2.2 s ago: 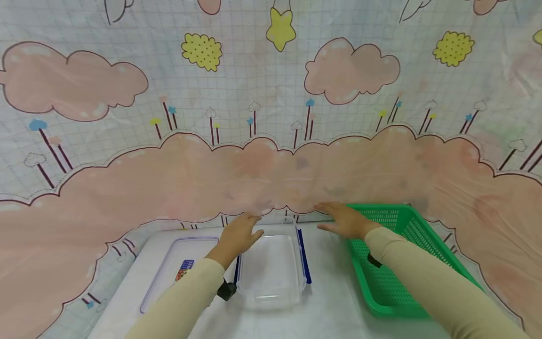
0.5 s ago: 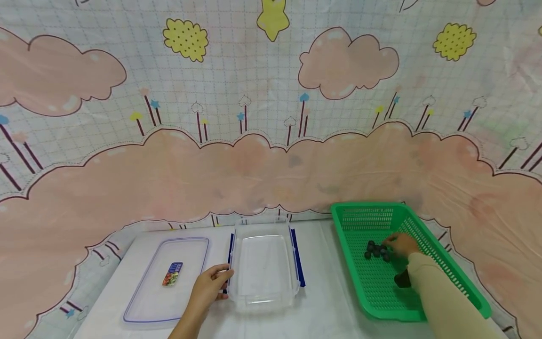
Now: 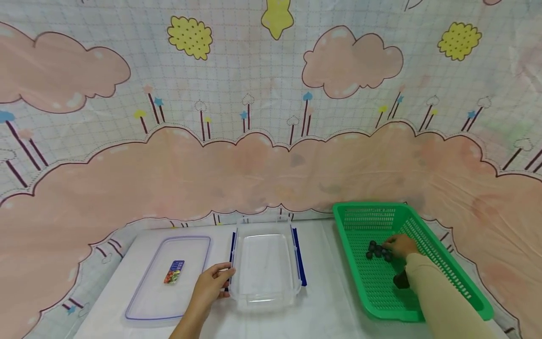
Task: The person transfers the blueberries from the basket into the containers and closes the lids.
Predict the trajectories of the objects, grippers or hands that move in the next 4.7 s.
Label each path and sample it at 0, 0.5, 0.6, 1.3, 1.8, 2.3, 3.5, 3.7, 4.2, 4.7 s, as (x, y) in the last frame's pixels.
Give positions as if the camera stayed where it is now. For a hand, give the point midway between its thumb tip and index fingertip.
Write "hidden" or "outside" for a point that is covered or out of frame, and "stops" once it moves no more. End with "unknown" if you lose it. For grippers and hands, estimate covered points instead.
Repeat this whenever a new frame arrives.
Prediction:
dark blueberry: (384, 247) (385, 247) (385, 247) (387, 242) (379, 237) (371, 241) (335, 237) (325, 239) (306, 247) (289, 247)
right hand: (377, 244) (379, 245) (379, 246) (381, 241) (371, 236) (364, 240) (330, 236) (320, 238) (300, 246) (285, 248)

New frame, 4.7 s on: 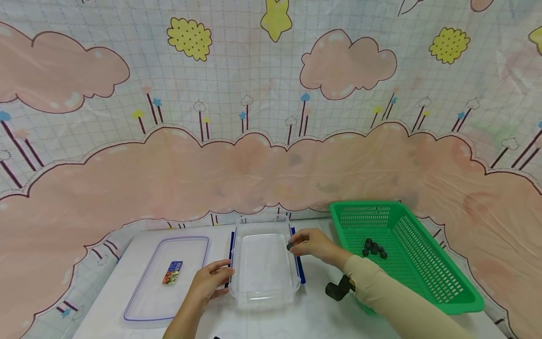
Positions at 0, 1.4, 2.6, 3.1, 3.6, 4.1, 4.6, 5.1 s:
dark blueberry: (290, 246) (256, 245) (253, 255) (246, 251) stops
right hand: (285, 247) (251, 246) (248, 256) (248, 250) (310, 195) (371, 215) (376, 237) (374, 241)

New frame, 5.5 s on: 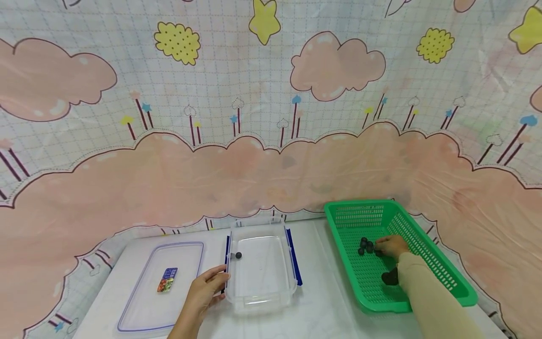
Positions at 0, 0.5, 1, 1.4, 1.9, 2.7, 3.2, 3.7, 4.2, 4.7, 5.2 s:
dark blueberry: (376, 247) (376, 247) (379, 246) (380, 241) (371, 233) (361, 236) (350, 239) (345, 241) (342, 240) (333, 237) (327, 235)
right hand: (369, 244) (370, 244) (372, 242) (374, 237) (363, 232) (352, 234) (342, 236) (337, 238) (334, 237) (326, 234) (320, 232)

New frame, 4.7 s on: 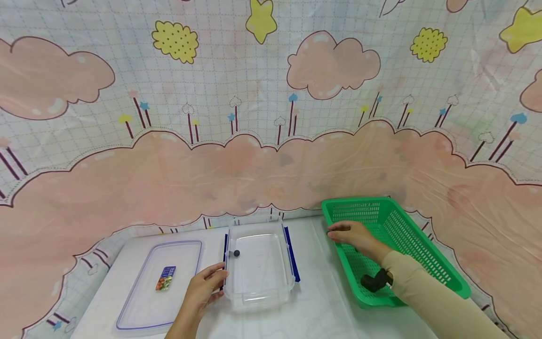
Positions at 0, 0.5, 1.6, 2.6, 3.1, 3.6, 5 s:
dark blueberry: (329, 233) (323, 231) (301, 234) (283, 239) (274, 240) (263, 240) (247, 241)
right hand: (322, 231) (317, 229) (295, 233) (278, 238) (269, 239) (257, 239) (242, 241)

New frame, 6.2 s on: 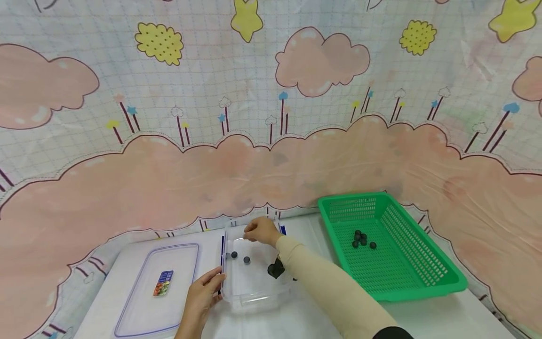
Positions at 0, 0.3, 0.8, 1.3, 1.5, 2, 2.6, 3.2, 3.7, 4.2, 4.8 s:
dark blueberry: (363, 236) (363, 236) (363, 236) (363, 236) (363, 236) (363, 235) (363, 235) (362, 223) (349, 218) (341, 219) (325, 221)
right hand: (240, 234) (277, 202) (353, 213) (360, 232) (359, 233) (358, 234) (359, 234) (357, 222) (344, 215) (335, 216) (320, 217)

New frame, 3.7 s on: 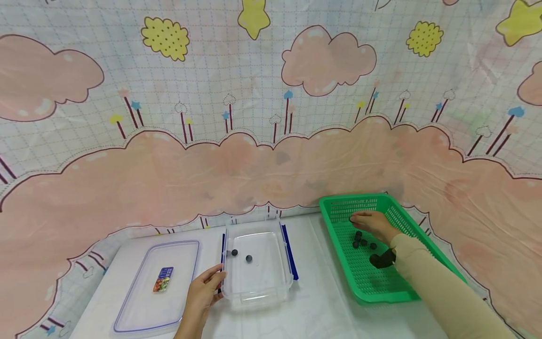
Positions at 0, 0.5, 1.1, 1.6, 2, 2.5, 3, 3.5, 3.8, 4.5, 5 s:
dark blueberry: (351, 219) (343, 220) (327, 221) (310, 220) (297, 221) (286, 221) (272, 219) (264, 222) (259, 225) (252, 231) (247, 238)
right hand: (345, 216) (337, 216) (322, 217) (303, 218) (292, 218) (280, 217) (267, 216) (257, 219) (254, 221) (245, 227) (241, 235)

